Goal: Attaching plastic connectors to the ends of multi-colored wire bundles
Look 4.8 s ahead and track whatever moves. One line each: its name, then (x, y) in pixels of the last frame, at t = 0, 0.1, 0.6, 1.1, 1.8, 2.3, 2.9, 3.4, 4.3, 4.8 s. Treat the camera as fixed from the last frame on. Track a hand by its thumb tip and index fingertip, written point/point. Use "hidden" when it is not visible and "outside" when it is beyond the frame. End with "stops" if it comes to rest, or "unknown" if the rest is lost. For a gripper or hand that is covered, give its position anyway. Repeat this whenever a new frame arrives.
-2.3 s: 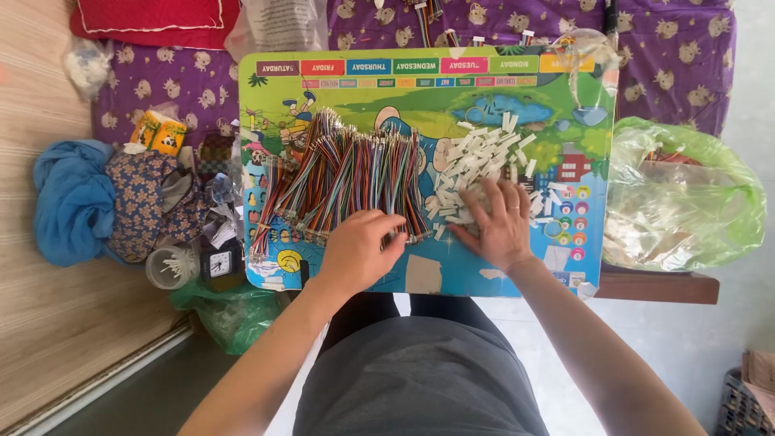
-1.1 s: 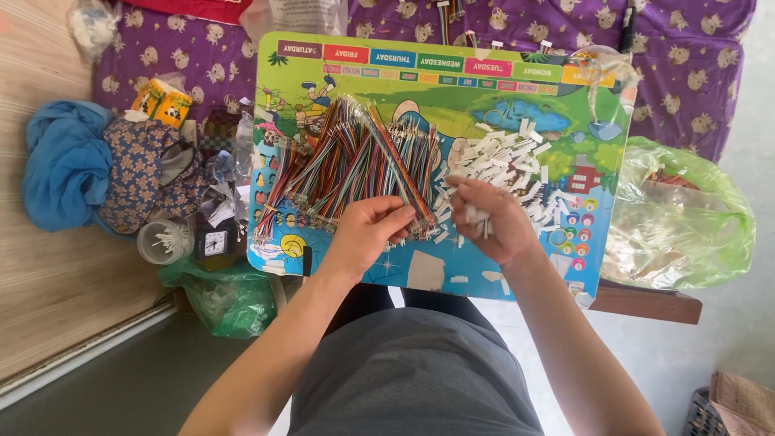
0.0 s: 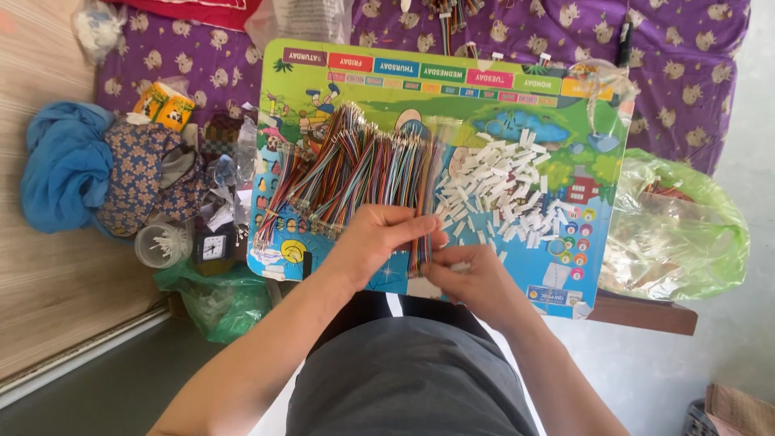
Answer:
multi-colored wire bundle: (425, 200) (403, 220) (403, 272) (388, 267) (384, 279) (372, 280) (362, 274) (361, 277) (365, 269) (365, 264)
handful of white plastic connectors: hidden hidden (481, 228) (475, 250) (466, 263) (473, 269) (482, 269) (482, 273) (472, 260) (465, 258)
white plastic connector: hidden hidden hidden hidden (441, 247) (430, 254) (436, 252) (434, 255) (428, 260) (425, 261)
left hand: (438, 221)/(443, 228) (410, 180)/(422, 197) (441, 242)/(438, 251) (434, 240)/(431, 247) (429, 266)/(426, 285) (429, 274)/(427, 283) (416, 272)/(414, 278) (415, 275)/(410, 280) (411, 269)/(406, 278) (409, 266)/(407, 278)
right hand: (418, 269)/(415, 279) (420, 290)/(415, 295) (425, 218)/(420, 225) (445, 213)/(436, 225) (433, 254)/(425, 233) (436, 265)/(426, 252) (444, 267)/(435, 251) (443, 267)/(433, 251) (429, 267)/(427, 256) (426, 267)/(423, 255)

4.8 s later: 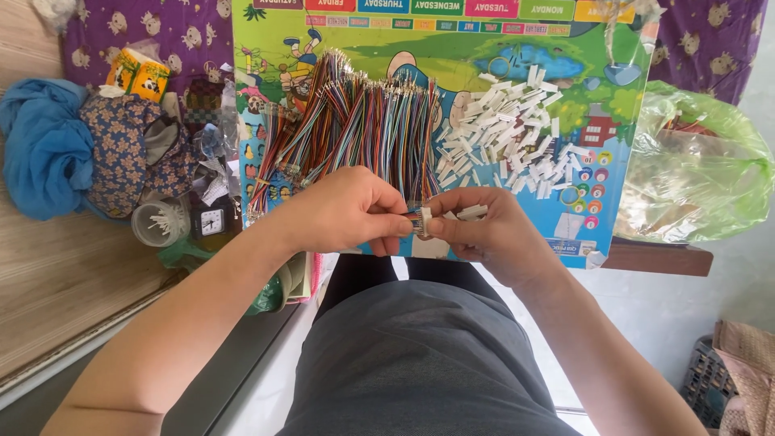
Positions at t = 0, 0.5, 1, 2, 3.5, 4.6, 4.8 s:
handful of white plastic connectors: (469, 216) (459, 224) (473, 228) (460, 224) (484, 205) hidden hidden
left hand: (408, 228)/(406, 242) (411, 231)/(406, 246) (402, 205)/(410, 220) (404, 225)/(400, 249) (415, 194)/(427, 190) (429, 204)/(433, 206) (425, 202)/(428, 201)
right hand: (426, 228)/(423, 216) (419, 231)/(418, 219) (430, 219)/(425, 207) (422, 230)/(421, 218) (448, 195)/(448, 202) (432, 198)/(444, 194) (445, 200)/(451, 201)

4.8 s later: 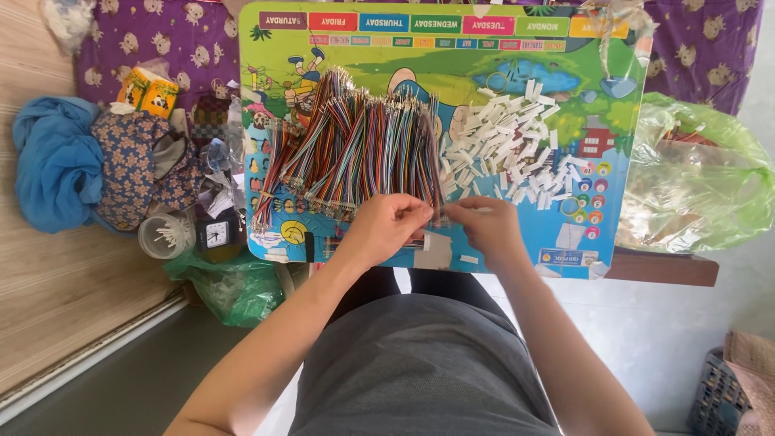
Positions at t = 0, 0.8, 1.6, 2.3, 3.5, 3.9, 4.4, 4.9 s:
multi-colored wire bundle: (432, 163) (426, 143) (417, 263) (394, 231) (387, 258) (385, 257) (387, 252) (383, 250)
handful of white plastic connectors: hidden (491, 230) (515, 207) (490, 238) (501, 249) (502, 248) (495, 245) (491, 244)
white plastic connector: hidden hidden hidden (466, 216) (453, 243) (452, 240) (447, 241) (443, 242)
left hand: (426, 213)/(429, 213) (455, 205)/(463, 199) (461, 226)/(457, 237) (441, 212)/(445, 220) (441, 259)/(438, 264) (444, 256)/(437, 262) (435, 253)/(430, 260) (432, 253)/(426, 265)
right hand: (446, 212)/(452, 212) (440, 223)/(440, 228) (454, 196)/(449, 199) (480, 194)/(440, 184) (459, 246)/(449, 235) (458, 246)/(449, 231) (450, 244)/(445, 232) (447, 243)/(442, 234)

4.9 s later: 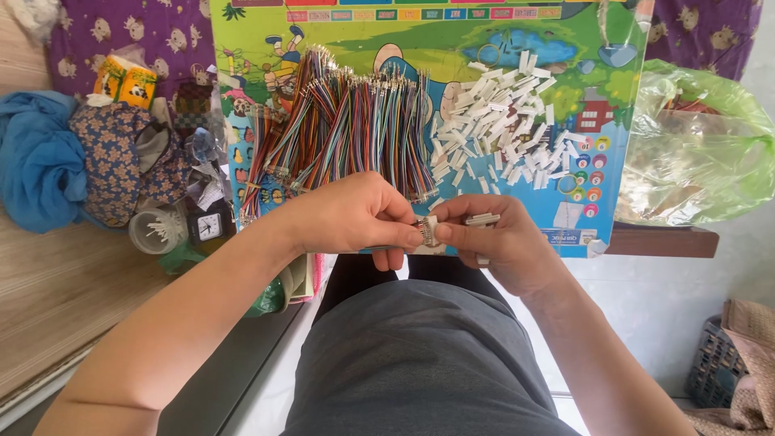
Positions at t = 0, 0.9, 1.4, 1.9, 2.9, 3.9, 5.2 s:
multi-colored wire bundle: (366, 243) (364, 235) (368, 228) (359, 232) (358, 241) hidden hidden
multi-colored wire bundle: hidden hidden hidden hidden hidden (432, 195) (431, 229)
handful of white plastic connectors: (481, 230) (472, 229) (474, 228) (460, 230) (474, 226) (489, 249) (518, 215)
white plastic connector: (431, 230) (426, 231) (427, 221) (415, 226) (417, 228) hidden hidden
left hand: (418, 243)/(413, 256) (415, 238)/(408, 251) (406, 228)/(406, 250) (398, 229)/(395, 254) (410, 240)/(409, 244) (426, 149)/(441, 164) (478, 196)/(477, 201)
right hand: (435, 232)/(430, 222) (428, 233)/(424, 225) (426, 222)/(428, 212) (415, 227)/(414, 217) (439, 213)/(443, 225) (449, 237)/(456, 254) (494, 162)/(477, 181)

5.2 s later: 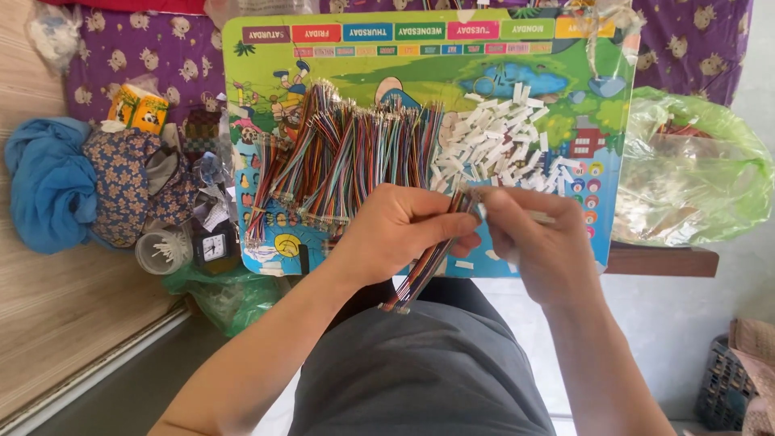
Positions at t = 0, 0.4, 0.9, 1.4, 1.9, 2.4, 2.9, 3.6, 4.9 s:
multi-colored wire bundle: (430, 256) (422, 274) (417, 278) (401, 255) (391, 255) (377, 266) (386, 279) (376, 274) (375, 265)
handful of white plastic connectors: (513, 242) (504, 247) (496, 250) (492, 241) (490, 257) (487, 271) (495, 263) (497, 263) (500, 254)
white plastic connector: hidden hidden hidden hidden (473, 220) (463, 236) (453, 254) (444, 248) (449, 257)
left hand: (474, 226)/(474, 230) (466, 245)/(467, 253) (462, 246)/(462, 257) (450, 221)/(456, 231) (433, 230)/(440, 236) (423, 231)/(429, 242) (434, 268)/(437, 276) (433, 269)/(432, 278) (426, 261)/(425, 278)
right hand: (490, 192)/(474, 210) (472, 206)/(463, 228) (468, 196)/(459, 227) (458, 195)/(451, 216) (465, 234)/(452, 210) (457, 217)/(449, 226) (455, 261)/(445, 238) (451, 253)/(439, 240) (456, 267)/(447, 249)

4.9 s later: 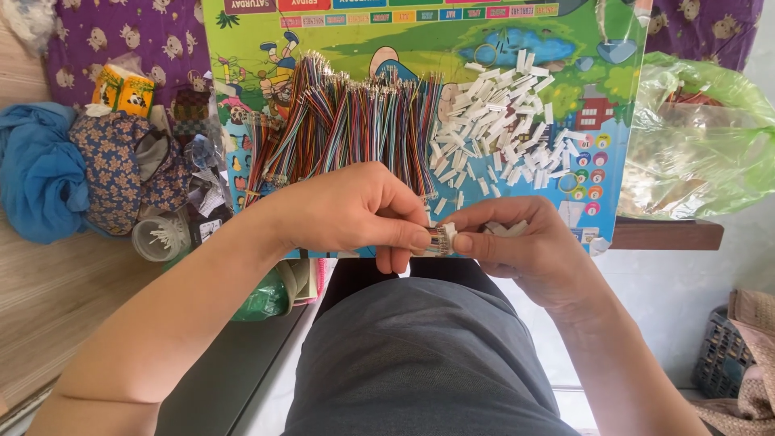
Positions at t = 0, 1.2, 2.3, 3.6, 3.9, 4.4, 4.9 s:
multi-colored wire bundle: (373, 247) (375, 244) (373, 263) (382, 247) (381, 252) (381, 251) (377, 243)
handful of white plastic connectors: (504, 231) (504, 244) hidden (500, 253) (502, 249) (510, 257) (504, 250)
white plastic connector: (451, 236) (450, 224) hidden (453, 211) (457, 223) (455, 237) (452, 235)
left hand: (426, 241)/(426, 260) (431, 241)/(439, 245) (441, 241)/(441, 255) (437, 226)/(442, 234) (437, 239)/(441, 245) (435, 252)/(441, 261) (429, 246)/(436, 254)
right hand: (458, 246)/(448, 228) (454, 235)/(444, 216) (450, 212)/(437, 213) (460, 221)/(453, 188) (459, 233)/(451, 215) (461, 249)/(454, 229) (456, 244)/(452, 223)

